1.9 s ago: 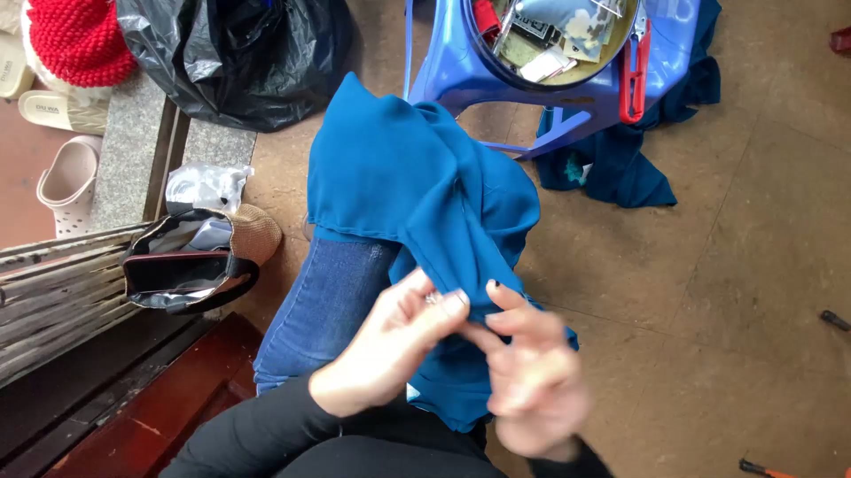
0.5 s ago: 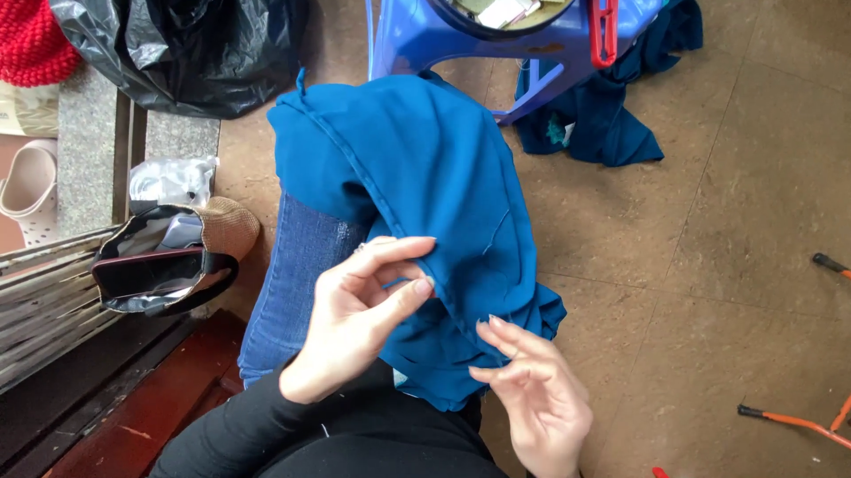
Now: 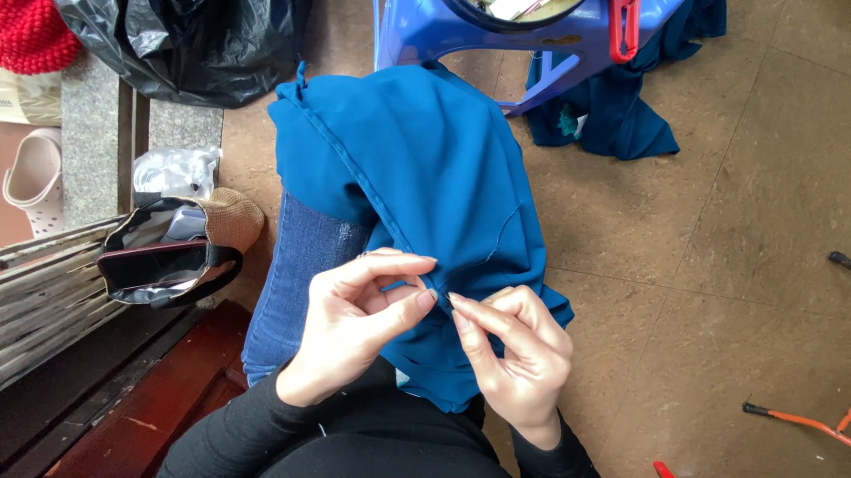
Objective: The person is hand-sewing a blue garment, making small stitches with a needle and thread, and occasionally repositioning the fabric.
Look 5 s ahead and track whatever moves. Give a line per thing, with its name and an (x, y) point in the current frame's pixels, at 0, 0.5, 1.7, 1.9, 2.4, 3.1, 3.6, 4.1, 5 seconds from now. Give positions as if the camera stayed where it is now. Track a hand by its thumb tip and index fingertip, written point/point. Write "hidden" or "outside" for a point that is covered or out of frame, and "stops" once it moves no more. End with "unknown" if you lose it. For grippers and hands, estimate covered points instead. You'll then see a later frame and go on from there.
teal blue garment: (428, 206) (431, 203) (422, 205) (422, 205) (419, 205) (418, 205) (415, 205) stops
sewing needle with thread: (448, 303) (449, 306) (439, 319) (431, 317) (433, 326) (433, 325) (424, 326) (423, 330) (417, 340)
left hand: (430, 302)/(430, 264) (436, 306)/(436, 267) (429, 324)/(421, 273) (419, 303)/(414, 283) (419, 320)/(416, 269) (421, 330)/(407, 274) (409, 319)/(397, 280) (407, 323)/(394, 277) (409, 338)/(405, 283)
right hand: (459, 312)/(458, 297) (459, 319)/(460, 303) (448, 323)/(449, 313) (442, 327)/(442, 313) (447, 332)/(437, 322) (443, 332)/(443, 320) (437, 337)/(434, 324) (440, 340)/(434, 327) (429, 346)/(425, 340)

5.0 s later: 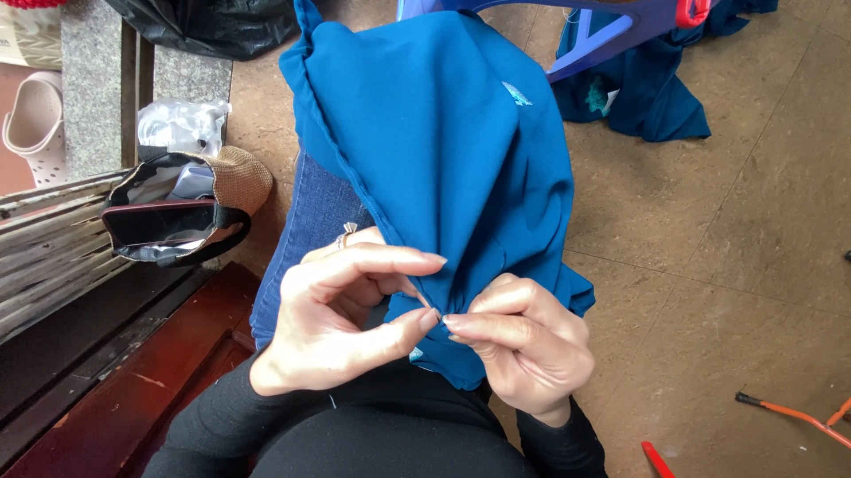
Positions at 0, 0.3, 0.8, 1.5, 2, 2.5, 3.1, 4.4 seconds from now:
sewing needle with thread: (444, 321) (443, 313) (442, 303) (437, 315) (443, 318) (441, 322) (432, 297) (433, 319)
left hand: (435, 318)/(435, 261) (438, 312)/(427, 250) (424, 293)/(419, 256) (427, 308)/(422, 256) (428, 317)/(422, 259) (431, 320)/(424, 263) (426, 307)/(413, 259) (421, 314)/(413, 254)
right hand: (457, 328)/(452, 321) (459, 316)/(450, 310) (465, 312)/(450, 305) (450, 323)/(447, 311) (471, 318)/(455, 317) (459, 326)/(451, 323) (449, 302)/(440, 292) (443, 321)/(445, 315)

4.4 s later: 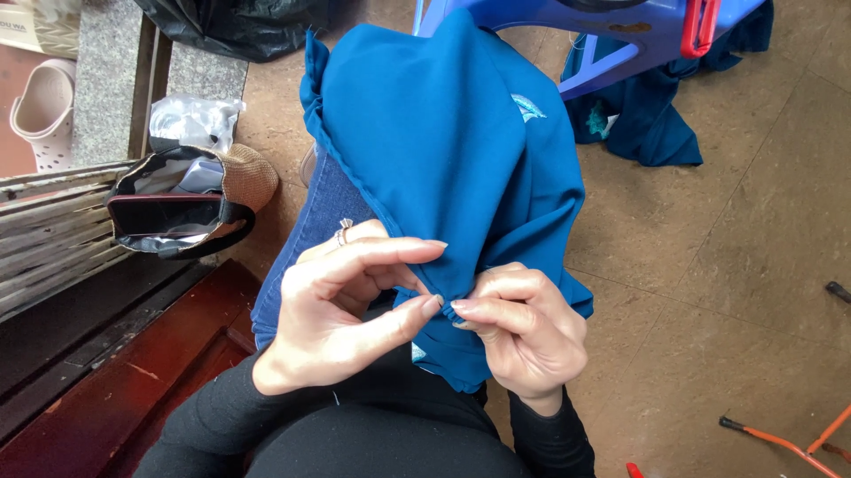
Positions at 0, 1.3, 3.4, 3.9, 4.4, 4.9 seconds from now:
teal blue garment: (457, 179) (455, 185) (450, 226) (475, 221) (476, 220) (488, 214)
sewing needle with thread: (451, 311) (454, 258) hidden hidden hidden hidden
left hand: (440, 305)/(436, 246) (450, 272)/(465, 231) (352, 219)/(390, 326) (453, 298)/(425, 313) (415, 225)/(402, 253) (428, 179)/(427, 233)
right hand: (461, 312)/(462, 307) (461, 256)/(465, 242) unknown

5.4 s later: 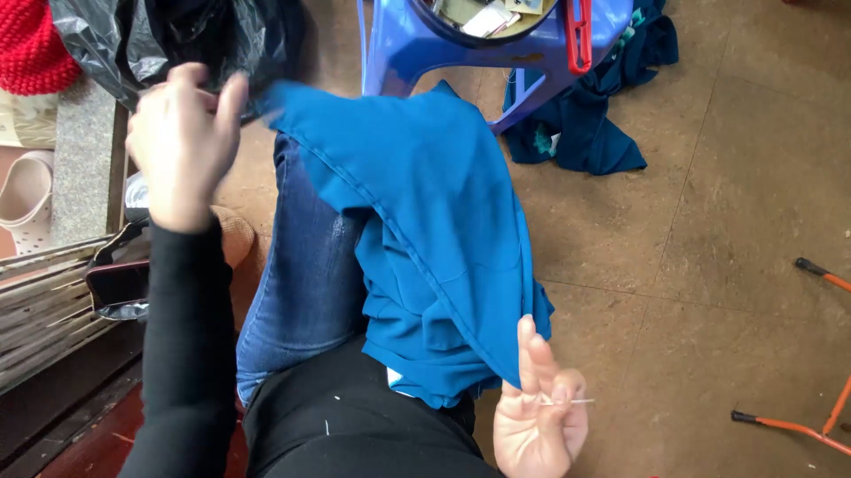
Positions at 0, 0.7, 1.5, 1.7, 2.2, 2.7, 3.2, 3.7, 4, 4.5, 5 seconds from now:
teal blue garment: (432, 232) (420, 216) (408, 210) (409, 209) (404, 207) (404, 206) (402, 206) (400, 206) (400, 207) (398, 208) (392, 209)
sewing needle with thread: (569, 401) (445, 338) (414, 323) (412, 325) (410, 331) (405, 325) (404, 333) (402, 338) (406, 331) (397, 328) (393, 334)
left hand: (237, 72)/(233, 96) (406, 320)/(404, 274) (403, 325)/(402, 286) (404, 327)/(403, 286) (402, 333)/(395, 285) (396, 327)/(393, 279) (396, 333)/(392, 281) (395, 341)/(391, 285) (395, 341)/(383, 287) (385, 324)/(378, 288) (383, 331)/(375, 286)
right hand: (560, 409)/(558, 418) (458, 335)/(457, 338) (426, 337)/(426, 319) (425, 336)/(424, 323) (416, 338)/(419, 330) (425, 336)/(418, 324) (419, 341)/(415, 330) (412, 343)/(410, 336) (406, 335)/(415, 327) (412, 339)/(403, 330) (402, 344)/(400, 333)

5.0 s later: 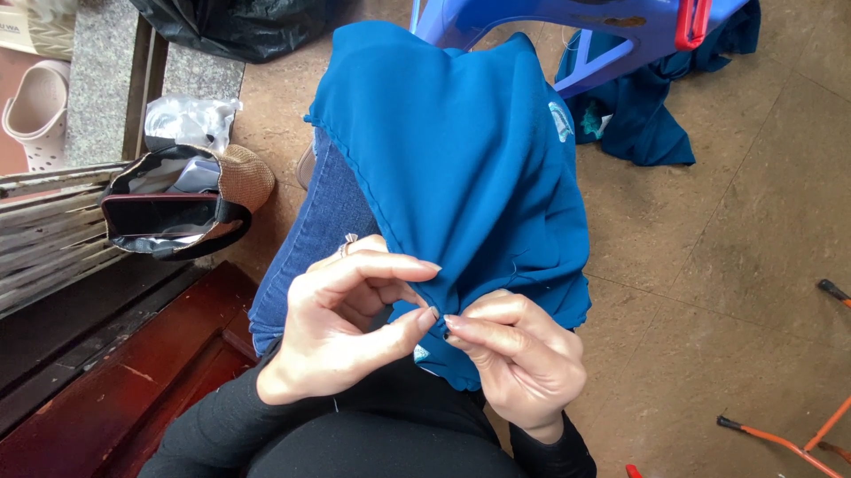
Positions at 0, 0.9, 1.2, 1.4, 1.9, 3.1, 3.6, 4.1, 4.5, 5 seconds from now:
teal blue garment: (461, 183) (460, 184) (459, 184) (457, 185) (456, 182) (467, 206) (470, 213) (470, 208) (465, 196) (465, 197)
sewing needle with thread: (444, 323) (440, 311) (443, 314) (441, 321) (441, 326) (672, 235) hidden hidden hidden hidden
left hand: (434, 317)/(432, 268) (426, 308)/(422, 269) (428, 315)/(423, 267) (428, 322)/(425, 271) (429, 322)/(421, 273) (432, 305)/(423, 312) (377, 263)/(398, 285) (411, 301)/(400, 297) (451, 296)/(454, 296) (380, 269)/(398, 241)
right hand: (453, 335)/(453, 323) (464, 324)/(453, 315) (460, 326)/(454, 315) (458, 331)/(452, 323) (447, 333)/(448, 326) (660, 235)/(680, 231) unknown

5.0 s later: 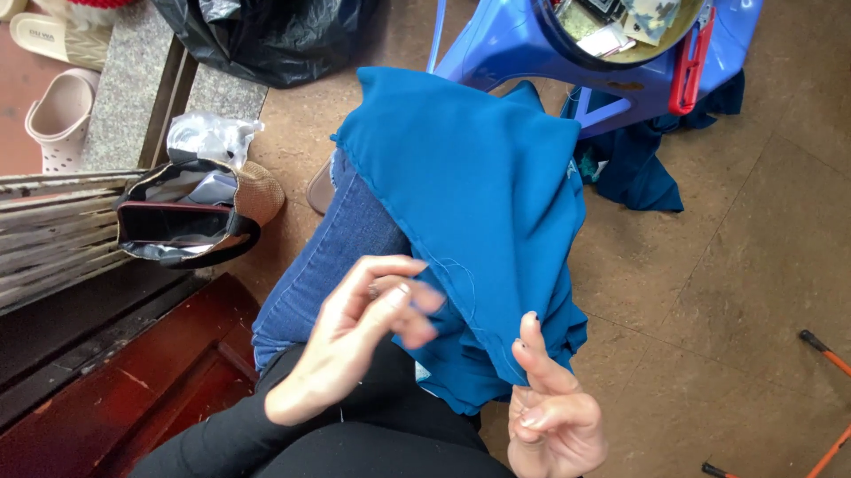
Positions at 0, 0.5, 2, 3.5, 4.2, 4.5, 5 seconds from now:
teal blue garment: (481, 228) (473, 230) (460, 216) stops
sewing needle with thread: hidden hidden (423, 317) (418, 328) (419, 338) (420, 339) (424, 332)
left hand: (402, 290)/(419, 265) (389, 274)/(383, 223) (412, 320)/(410, 276) (410, 321)/(397, 276) (413, 336)/(405, 279) (413, 340)/(403, 285) (410, 321)/(402, 286)
right hand: (512, 421)/(526, 423) (695, 368)/(695, 380) (430, 330)/(434, 315) (426, 338)/(430, 324) (433, 348)/(427, 339) (431, 346)/(428, 340) (444, 351)/(436, 333)

